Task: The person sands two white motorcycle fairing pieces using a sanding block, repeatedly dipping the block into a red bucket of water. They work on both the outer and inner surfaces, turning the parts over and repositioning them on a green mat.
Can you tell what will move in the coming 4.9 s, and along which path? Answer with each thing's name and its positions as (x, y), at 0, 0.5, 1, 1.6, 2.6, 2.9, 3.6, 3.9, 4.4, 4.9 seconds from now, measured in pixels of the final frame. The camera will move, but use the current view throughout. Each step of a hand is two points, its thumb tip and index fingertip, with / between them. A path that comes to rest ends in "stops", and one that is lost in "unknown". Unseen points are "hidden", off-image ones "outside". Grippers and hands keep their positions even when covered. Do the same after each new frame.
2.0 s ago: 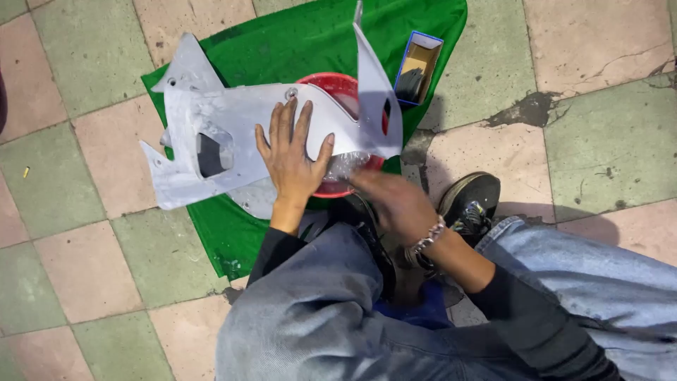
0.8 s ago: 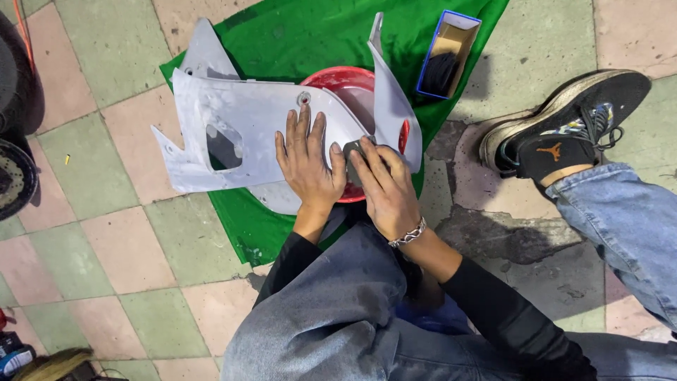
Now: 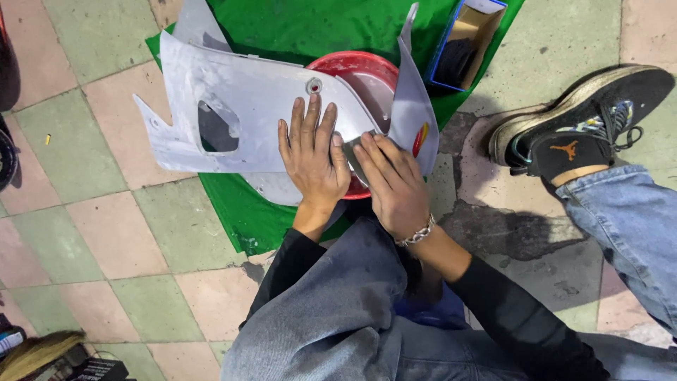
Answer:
large white fairing panel: (280, 116) (279, 119) (277, 120) (275, 122) (273, 120) (272, 123) (270, 134) (282, 116) outside (531, 94)
dark sanding block: (360, 155) (371, 173) (359, 162) (361, 175) (356, 159) (366, 176) (339, 170) (292, 124) (202, 169) (371, 146)
left hand: (335, 136)/(335, 103) (338, 138)/(336, 106) (336, 139)/(333, 107) (335, 141)/(334, 108) (338, 139)/(331, 106) (335, 141)/(334, 109) (348, 153)/(345, 146) (299, 141)/(303, 135) (215, 188)/(225, 191) (365, 163)/(358, 151)
right hand: (366, 170)/(350, 142) (377, 193)/(364, 164) (365, 172)/(353, 149) (370, 185)/(357, 161) (365, 174)/(355, 143) (371, 188)/(360, 164) (358, 197)/(347, 117) (343, 155)/(327, 72) outside (562, 171)/(515, 83)

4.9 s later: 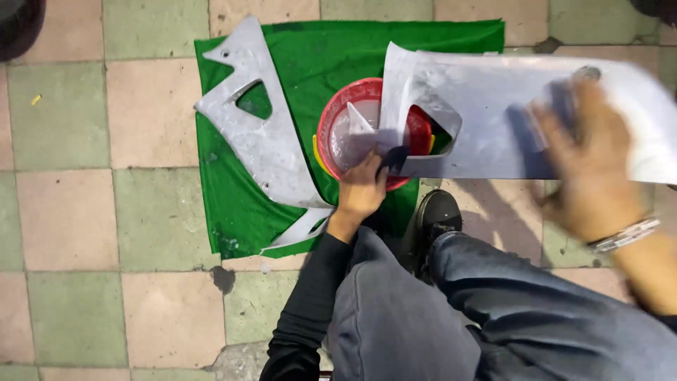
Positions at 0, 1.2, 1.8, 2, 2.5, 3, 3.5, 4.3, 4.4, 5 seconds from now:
large white fairing panel: (534, 116) (545, 98) (541, 91) (551, 94) (554, 92) (557, 95) (561, 101) (547, 106) (549, 106) (552, 109)
dark sanding block: (392, 159) hidden (385, 74) (377, 131) (367, 112) (358, 96) (405, 52) (391, 96) (377, 112) (382, 126)
left hand: (384, 171)/(380, 161) (355, 132)/(347, 122) (407, 106)/(395, 72) (398, 165)/(384, 130) (363, 140)/(359, 125) (357, 109)/(352, 92) (426, 95)/(410, 52) (400, 121)/(403, 103) (382, 141)/(385, 119) (397, 159)/(393, 127)
right hand: (546, 182)/(532, 100) (420, 150)/(422, 145) (417, 151)/(414, 138) (422, 166)/(421, 140) (416, 161)/(416, 137) (421, 150)/(422, 142) (426, 152)/(423, 136) (419, 152)/(413, 144) (421, 150)/(415, 142) (414, 159)/(417, 140)

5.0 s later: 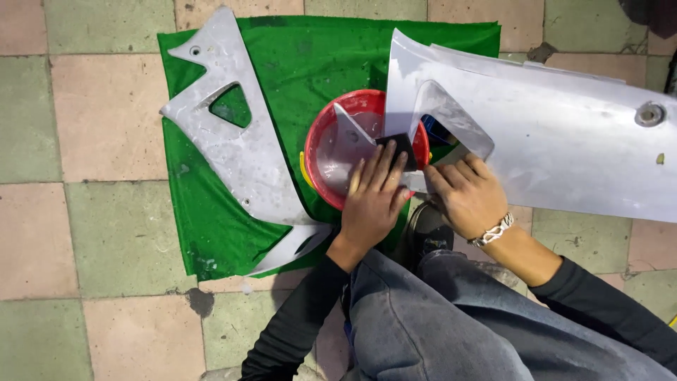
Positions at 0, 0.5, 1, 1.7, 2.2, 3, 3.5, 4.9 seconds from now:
large white fairing panel: (577, 143) (584, 148) (595, 158) (592, 147) (583, 135) (526, 114) (505, 107) (497, 106)
dark sanding block: (396, 151) (368, 147) (368, 153) (375, 151) (429, 126) (376, 168) (354, 185) (386, 127)
left hand: (410, 186)/(407, 153) (401, 181)/(375, 146) (368, 167)/(370, 150) (369, 167)/(377, 142) (417, 147)/(431, 135) (397, 205)/(402, 190) (358, 208)/(360, 203) (383, 161)/(397, 138)
right hand: (427, 186)/(430, 166) (423, 179)/(427, 158) (446, 170)/(438, 154) (446, 167)/(437, 157) (446, 169)/(441, 166) (434, 179)/(430, 178) (431, 180)/(430, 177) (439, 167)/(436, 163)

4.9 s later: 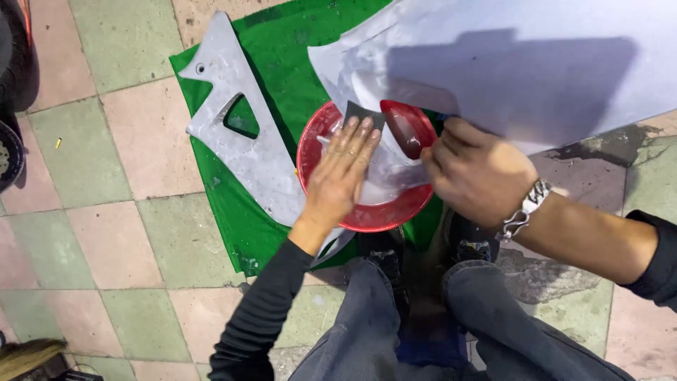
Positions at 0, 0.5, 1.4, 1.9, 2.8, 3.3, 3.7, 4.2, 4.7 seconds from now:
large white fairing panel: (518, 64) (575, 58) (617, 90) (609, 97) (583, 96) outside outside (308, 60) (358, 85)
dark sanding block: (364, 120) (366, 132) (337, 143) (337, 146) (336, 150) (330, 193) (364, 171) hidden hidden
left hand: (366, 159)/(379, 131) (413, 197)/(390, 138) (377, 192)/(354, 148) (341, 168)/(336, 149) (359, 189)/(334, 149) (354, 201)/(346, 195) (385, 174)/(376, 167) (343, 177)/(345, 162) (306, 196)/(310, 172)
right hand: (437, 159)/(435, 152) (463, 167)/(443, 147) (480, 186)/(479, 146) (496, 193)/(500, 157) (488, 211)/(492, 164) (514, 150)/(476, 126) (420, 132)/(434, 80) (517, 155)/(520, 144) (511, 156)/(520, 148)

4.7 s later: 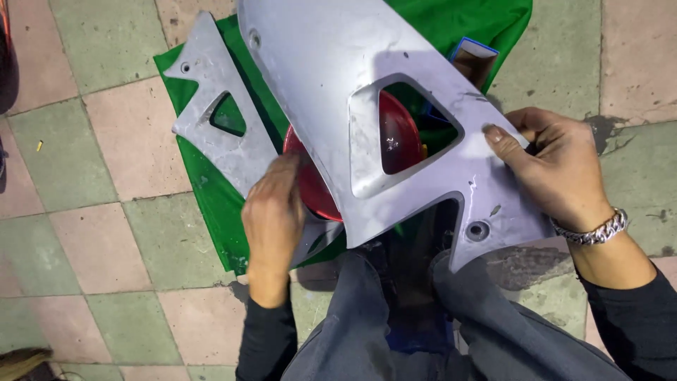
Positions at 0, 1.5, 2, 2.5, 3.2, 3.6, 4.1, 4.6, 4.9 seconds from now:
large white fairing panel: (338, 69) (339, 80) (334, 77) (340, 74) (371, 69) (353, 83) (367, 100) (357, 108) (349, 108)
dark sanding block: hidden (370, 178) (383, 124) (374, 182) (362, 172) (356, 166) (335, 174) (329, 170) (325, 171)
left hand: (293, 183)/(295, 159) (357, 224)/(375, 191) (381, 179)/(388, 137) (378, 229)/(378, 195) (337, 178)/(346, 166) (367, 198)/(364, 168) (342, 194)/(344, 173) (332, 183)/(333, 170) (331, 185)/(328, 171)
right hand: (491, 136)/(501, 127) (478, 143)/(487, 129) (472, 146)/(475, 141) (477, 146)/(481, 141) (499, 143)/(509, 140) (443, 166)/(457, 162) (395, 215)/(413, 193) (386, 211)/(408, 172) (386, 210)/(409, 168)

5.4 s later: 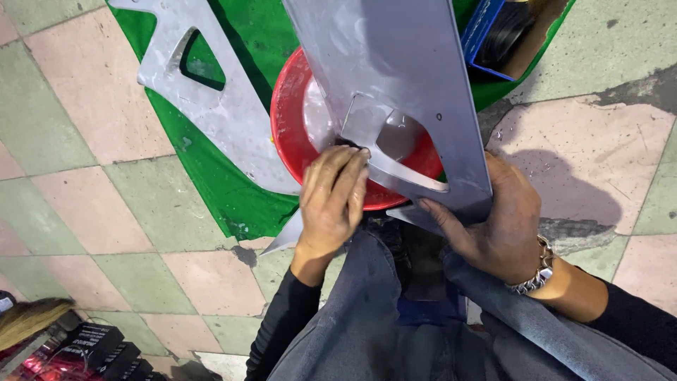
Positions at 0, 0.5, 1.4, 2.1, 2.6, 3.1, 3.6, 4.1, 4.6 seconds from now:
large white fairing panel: (381, 58) (381, 59) (374, 56) (370, 58) (375, 62) (390, 59) (403, 58) (411, 55) (396, 51)
dark sanding block: (350, 147) (351, 148) (358, 152) (334, 157) (346, 150) (333, 169) (363, 146) (359, 142) (365, 141)
left hand: (368, 171)/(365, 151) (362, 166)/(359, 150) (373, 169)/(373, 153) (338, 169)/(336, 156) (366, 168)/(364, 150) (342, 163)/(329, 148) (377, 172)/(372, 157) (380, 156)/(313, 72) (392, 156)/(305, 66)
right hand: (427, 201)/(470, 153) (426, 203)/(468, 152) (428, 200)/(467, 153) (426, 203)/(465, 156) (429, 204)/(462, 157) (439, 208)/(481, 138) (442, 208)/(481, 138) (442, 204)/(485, 134) (441, 203)/(487, 131)

